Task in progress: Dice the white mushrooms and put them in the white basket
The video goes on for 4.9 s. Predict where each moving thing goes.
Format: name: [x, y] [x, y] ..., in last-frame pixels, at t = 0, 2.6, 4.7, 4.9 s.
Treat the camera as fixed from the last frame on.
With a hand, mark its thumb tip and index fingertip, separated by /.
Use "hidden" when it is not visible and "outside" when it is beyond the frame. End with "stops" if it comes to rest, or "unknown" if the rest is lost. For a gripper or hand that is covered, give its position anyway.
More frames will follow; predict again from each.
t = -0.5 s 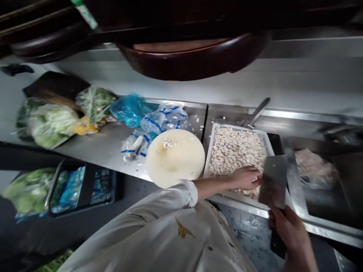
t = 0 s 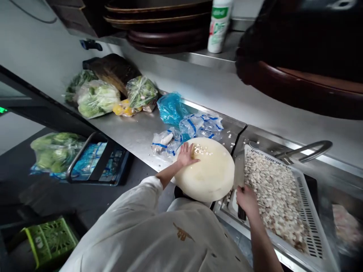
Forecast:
steel cleaver: [239, 175] [214, 174] [203, 169] [217, 181]
large white king oyster mushroom: hidden hidden [190, 136] [195, 148]
clear plastic mushroom bag with blue stripes: [164, 142] hidden [202, 102] [202, 102]
right hand: [234, 185]/[234, 190] [213, 189]/[213, 191] [208, 194]/[209, 179] [216, 200]/[215, 193]

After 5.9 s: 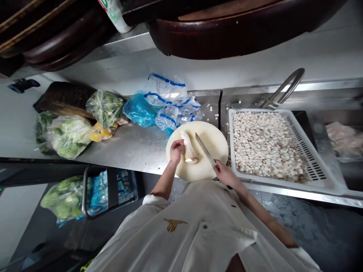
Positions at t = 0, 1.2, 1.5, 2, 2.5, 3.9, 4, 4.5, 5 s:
steel cleaver: [206, 152] [189, 167] [190, 168] [192, 163] [193, 159] [193, 158] [196, 156] [219, 162] [272, 163]
right hand: [215, 166]/[212, 162] [201, 181]/[199, 180] [203, 181]/[202, 180] [203, 181]/[208, 185] [202, 176]/[208, 182] [204, 177]/[209, 181] [207, 177]/[213, 181] [232, 184]/[235, 190] [279, 188]/[277, 193]

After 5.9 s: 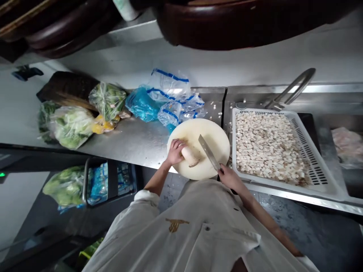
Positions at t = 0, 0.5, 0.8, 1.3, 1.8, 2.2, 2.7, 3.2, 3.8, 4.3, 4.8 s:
steel cleaver: [210, 153] [200, 150] [198, 151] [195, 145] [195, 146] [195, 146] [195, 148] [197, 149] [195, 148] [192, 149] [209, 135]
large white king oyster mushroom: [188, 155] [186, 151] [186, 149] [187, 149] [185, 148] [185, 150] [184, 150] [186, 149] [185, 148] [188, 148] [198, 148]
left hand: [184, 155]/[188, 146] [197, 161]/[195, 151] [198, 160]/[195, 150] [197, 160]/[195, 150] [197, 160]/[196, 151] [195, 159]/[194, 151] [194, 159]/[195, 151] [193, 158]/[193, 151] [192, 157]/[192, 151] [192, 156]/[192, 151] [193, 153]/[200, 143]
right hand: [218, 170]/[216, 170] [211, 164]/[215, 167] [209, 164]/[213, 167] [204, 156]/[209, 160] [202, 157]/[207, 162] [202, 157]/[208, 162] [200, 159]/[206, 163] [203, 162]/[207, 165] [201, 162]/[206, 165] [198, 159]/[203, 163] [217, 153]/[218, 157]

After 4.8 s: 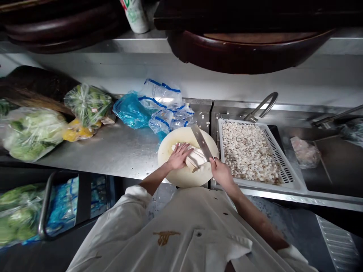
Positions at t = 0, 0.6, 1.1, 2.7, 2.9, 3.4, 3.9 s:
steel cleaver: [202, 143] [211, 151] [214, 168] [226, 171] [221, 174] [216, 177] [220, 175]
large white king oyster mushroom: [191, 156] [181, 160] [183, 155] stops
left hand: [185, 161]/[192, 150] [175, 163]/[183, 158] [204, 173]/[208, 171] [202, 163]/[205, 159] [202, 169]/[204, 163] [201, 168]/[203, 167] [201, 173]/[200, 165]
right hand: [210, 160]/[211, 163] [219, 167]/[217, 173] [227, 186]/[230, 193] [239, 188]/[240, 199] [235, 192]/[239, 201] [230, 195]/[233, 200] [234, 194]/[237, 204]

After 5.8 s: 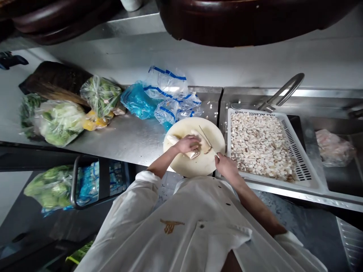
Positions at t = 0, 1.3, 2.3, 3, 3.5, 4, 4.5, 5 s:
steel cleaver: [208, 141] [197, 136] [196, 137] [189, 144] [185, 141] [184, 138] [184, 143] [184, 139]
left hand: [197, 147]/[199, 144] [193, 147]/[196, 143] [182, 146]/[184, 140] [181, 155]/[185, 149] [182, 154]/[185, 147] [182, 152]/[185, 147] stops
right hand: [216, 157]/[218, 159] [203, 150]/[206, 153] [203, 151]/[207, 155] [196, 160]/[200, 164] [190, 154]/[194, 157] stops

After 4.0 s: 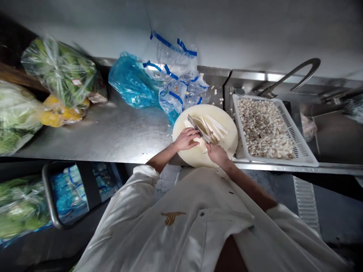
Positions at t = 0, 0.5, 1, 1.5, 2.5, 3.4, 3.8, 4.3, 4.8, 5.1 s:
steel cleaver: [199, 130] [201, 136] [202, 132] [198, 132] [200, 136] [200, 135] [199, 136] [199, 136] [195, 133] [195, 140]
left hand: [199, 146]/[200, 140] [198, 146]/[199, 139] [197, 145]/[198, 140] [196, 144]/[197, 140] [200, 151]/[202, 147] [197, 151]/[201, 145] [192, 153]/[196, 147] [194, 149]/[196, 145] [192, 149]/[194, 146] [191, 149]/[192, 146]
right hand: [208, 146]/[209, 149] [209, 148]/[211, 150] [211, 147]/[214, 149] [206, 144]/[207, 150] [209, 149]/[211, 150] [209, 146]/[210, 148] [208, 152]/[210, 154] [208, 153]/[211, 154] [205, 147]/[207, 150] [204, 155]/[206, 158]

